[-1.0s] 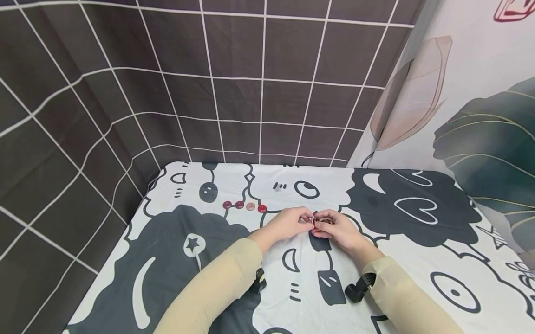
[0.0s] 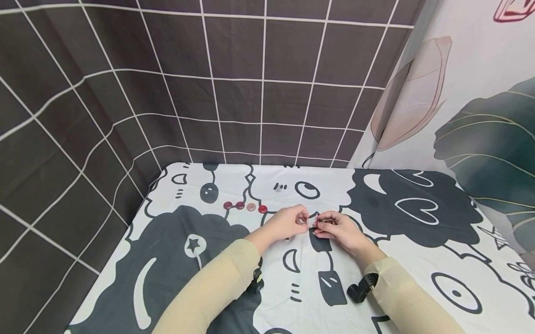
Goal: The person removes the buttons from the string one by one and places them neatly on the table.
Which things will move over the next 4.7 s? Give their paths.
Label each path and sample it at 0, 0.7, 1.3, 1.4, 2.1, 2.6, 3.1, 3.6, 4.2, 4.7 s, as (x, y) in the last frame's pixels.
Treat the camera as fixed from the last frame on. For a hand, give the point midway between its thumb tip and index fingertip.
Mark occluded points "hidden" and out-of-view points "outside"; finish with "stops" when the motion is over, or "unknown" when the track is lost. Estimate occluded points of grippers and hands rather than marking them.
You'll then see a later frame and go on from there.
pale pink button: (307, 220) (299, 219) (291, 217) (290, 217) (284, 216) (278, 215) (272, 213) (264, 210) (255, 208) (248, 207)
left hand: (312, 224) (304, 222) (296, 220) (295, 220) (288, 220) (282, 218) (276, 216) (269, 213) (261, 211) (253, 210)

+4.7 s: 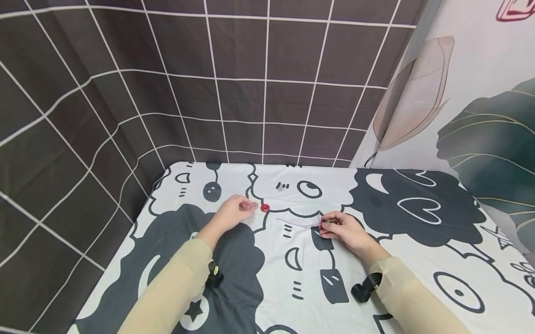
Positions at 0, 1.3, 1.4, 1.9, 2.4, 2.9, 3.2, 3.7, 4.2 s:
pale pink button: (251, 206) (230, 207) (229, 207) (226, 211) (227, 212) (228, 213) hidden hidden hidden
left hand: (255, 209) (235, 209) (233, 209) (231, 212) (232, 214) (233, 212) (236, 210) (248, 204) (258, 204)

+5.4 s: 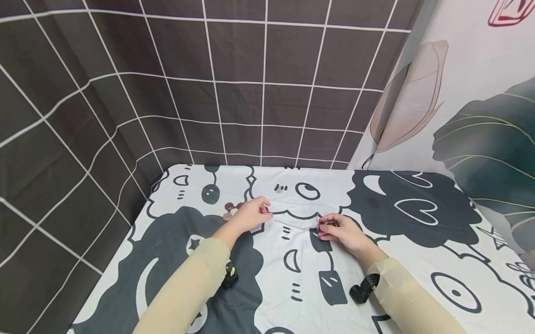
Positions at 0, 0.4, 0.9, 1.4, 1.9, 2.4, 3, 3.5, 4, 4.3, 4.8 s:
left hand: (274, 210) (279, 212) (286, 213) (291, 215) (297, 219) (300, 220) (313, 226) stops

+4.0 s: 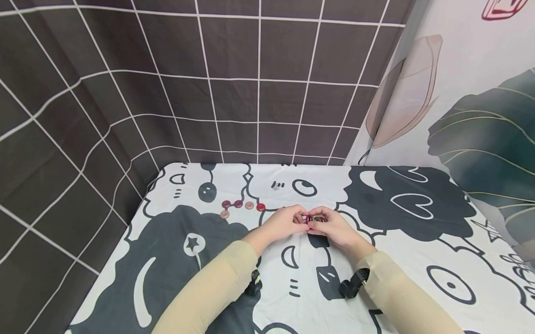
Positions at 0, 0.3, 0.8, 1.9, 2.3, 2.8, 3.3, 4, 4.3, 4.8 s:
red button: (306, 220) (305, 219) (303, 219) (294, 217) (287, 216) (284, 215) (282, 215) (277, 214) (275, 213) (268, 213)
left hand: (313, 222) (310, 223) (309, 223) (300, 221) (293, 218) (289, 218) (287, 217) (283, 216) (280, 215) (273, 214)

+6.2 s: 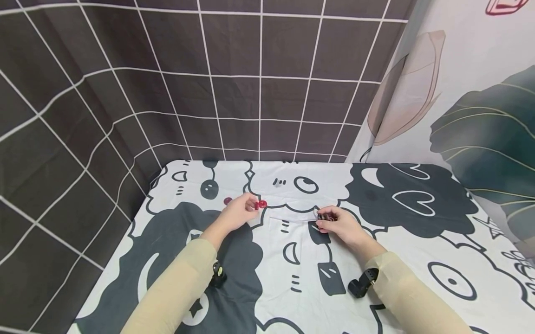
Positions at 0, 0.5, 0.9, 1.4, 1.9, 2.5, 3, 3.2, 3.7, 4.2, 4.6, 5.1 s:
red button: (257, 205) (251, 204) (248, 205) (246, 208) (244, 208) (239, 204) (235, 201) (235, 201) (237, 206) stops
left hand: (261, 208) (256, 206) (252, 207) (251, 211) (248, 211) (246, 206) (242, 202) (242, 202) (241, 209) stops

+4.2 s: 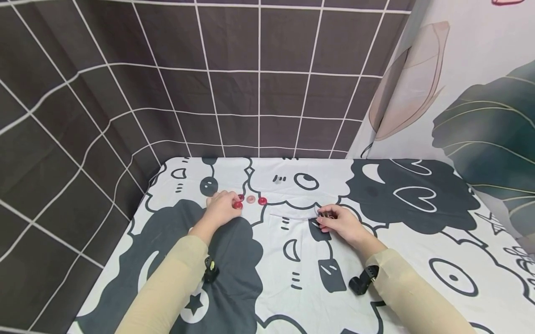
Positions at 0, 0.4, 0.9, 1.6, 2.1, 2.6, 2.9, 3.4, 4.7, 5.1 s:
left hand: (241, 208) (241, 209) (243, 206) (251, 201) (263, 202) (273, 203) (277, 205) (282, 206) (298, 209) (302, 210)

